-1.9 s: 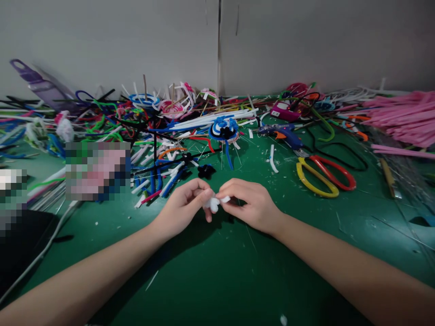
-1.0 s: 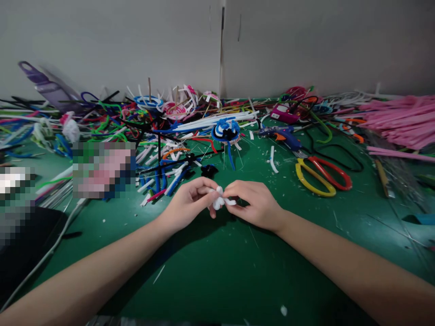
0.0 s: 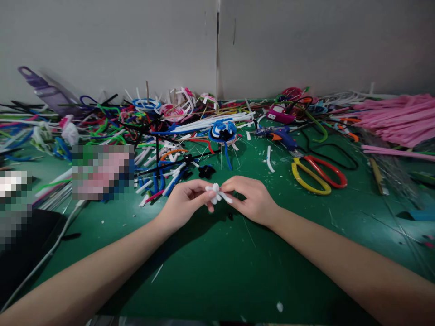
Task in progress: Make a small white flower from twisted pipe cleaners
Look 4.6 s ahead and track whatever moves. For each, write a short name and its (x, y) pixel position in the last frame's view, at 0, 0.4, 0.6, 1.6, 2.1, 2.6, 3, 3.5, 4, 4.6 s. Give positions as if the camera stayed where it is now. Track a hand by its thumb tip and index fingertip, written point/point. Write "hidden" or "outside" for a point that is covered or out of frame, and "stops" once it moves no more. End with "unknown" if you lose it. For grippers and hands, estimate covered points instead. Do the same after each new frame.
right hand: (224, 196)/(220, 196) (224, 200)/(219, 195) (223, 198)/(221, 194) (224, 198)/(223, 201) (221, 198)/(223, 202) (227, 190)/(220, 188) (223, 197)/(219, 202) (223, 194)/(226, 202) (221, 205)/(224, 199) (222, 194)/(222, 195)

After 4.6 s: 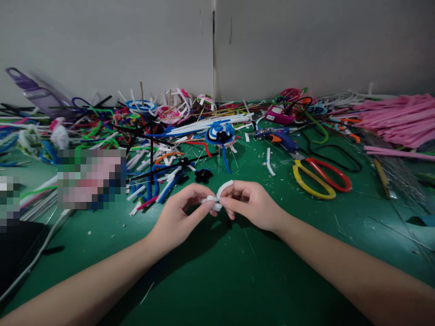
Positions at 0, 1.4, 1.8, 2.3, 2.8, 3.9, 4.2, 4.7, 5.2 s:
white pipe cleaner flower: (217, 200) (212, 211) (214, 202) (213, 207) (213, 209) (218, 207) (215, 203) (215, 198) (219, 205)
left hand: (214, 203)/(214, 201) (214, 203)/(213, 206) (209, 196)/(209, 199) (211, 199)/(212, 201) (211, 201)/(213, 203) (213, 207)/(217, 210) (210, 200)/(213, 203) (210, 196)/(208, 200) (216, 204)/(214, 206)
right hand: (219, 201)/(219, 203) (221, 212)/(214, 211) (233, 187)/(226, 209) (220, 199)/(209, 204) (220, 211)/(215, 206) (223, 197)/(230, 217) (222, 202)/(217, 207) (221, 204)/(211, 203) (222, 197)/(224, 208)

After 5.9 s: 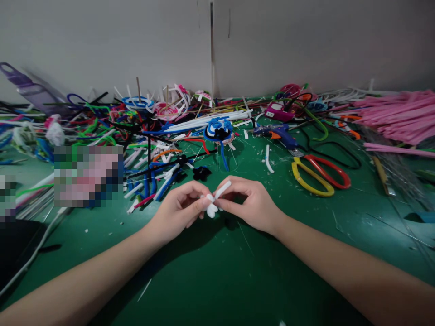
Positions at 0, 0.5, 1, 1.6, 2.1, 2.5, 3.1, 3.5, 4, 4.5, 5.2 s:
left hand: (212, 197)/(211, 199) (212, 198)/(211, 201) (212, 199)/(216, 192) (216, 204)/(215, 193) (216, 203)/(217, 194) (216, 203)/(218, 196) (215, 203)/(217, 197) (216, 202)/(217, 197) (215, 202)/(213, 199) (216, 204)/(210, 206) (215, 204)/(211, 204)
right hand: (215, 204)/(213, 201) (220, 202)/(215, 203) (219, 198)/(219, 199) (218, 202)/(218, 202) (216, 207)/(215, 205) stops

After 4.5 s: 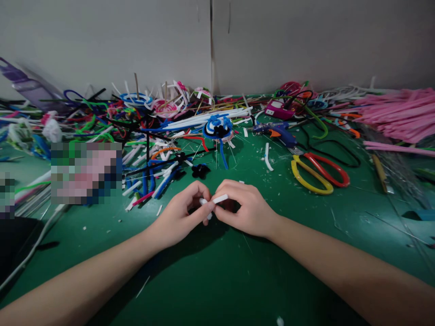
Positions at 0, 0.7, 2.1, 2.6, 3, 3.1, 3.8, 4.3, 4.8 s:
white pipe cleaner flower: (209, 205) (209, 204) (209, 204) (209, 204) (210, 204) (210, 203) (215, 200) (214, 200) (210, 195)
left hand: (214, 201)/(209, 204) (214, 201)/(209, 202) (214, 201)/(209, 200) (213, 200)/(209, 200) (214, 200)/(211, 199) (214, 199)/(211, 197) (211, 195)/(212, 200) (216, 213)/(209, 198) (204, 201)/(212, 201)
right hand: (215, 207)/(214, 208) (214, 208)/(213, 206) (215, 208)/(212, 205) (214, 208)/(213, 205) (214, 208)/(213, 205) (214, 207)/(214, 205) (218, 200)/(218, 200) (220, 201)/(218, 200) (215, 200)/(214, 199)

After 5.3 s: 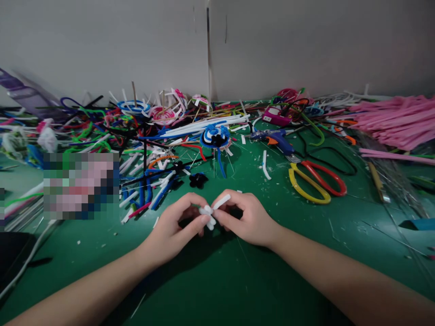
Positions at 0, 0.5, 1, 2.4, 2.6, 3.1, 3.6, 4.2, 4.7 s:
left hand: (208, 215)/(208, 212) (208, 209)/(205, 215) (212, 215)/(205, 214) (209, 212)/(204, 211) (202, 200)/(204, 198) (204, 205)/(200, 229) (205, 206)/(198, 226) (208, 211)/(202, 229) (207, 211)/(202, 227)
right hand: (214, 215)/(213, 214) (211, 220)/(212, 219) (213, 215)/(213, 214) (215, 221)/(215, 226) (218, 209)/(212, 208) (214, 217)/(207, 217) (207, 225)/(208, 217) (214, 217)/(215, 221) (213, 209)/(214, 219)

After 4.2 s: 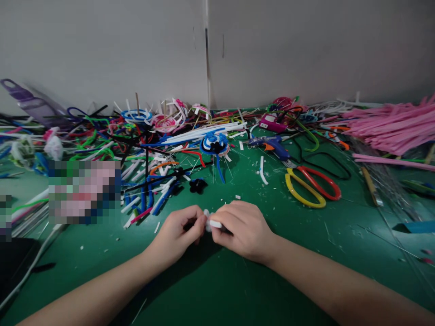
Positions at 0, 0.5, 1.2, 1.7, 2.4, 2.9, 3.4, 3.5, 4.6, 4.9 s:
white pipe cleaner flower: (209, 222) (210, 219) (210, 217) (209, 217) (205, 210) (204, 210) (201, 205) (201, 205) (205, 208) (205, 207)
left hand: (207, 216)/(201, 233) (206, 216)/(201, 232) (206, 215)/(202, 227) (212, 223)/(209, 214) (206, 212)/(204, 206) (206, 211)/(202, 208) (203, 205)/(201, 203) (202, 205)/(201, 204) (206, 206)/(205, 206) (206, 205)/(205, 206)
right hand: (213, 221)/(214, 225) (212, 214)/(213, 224) (214, 214)/(212, 219) (215, 218)/(210, 220) (215, 209)/(211, 210) (218, 208)/(211, 207) (233, 216)/(222, 215) (246, 199)/(236, 195) (317, 181)/(315, 187) (309, 185)/(317, 184)

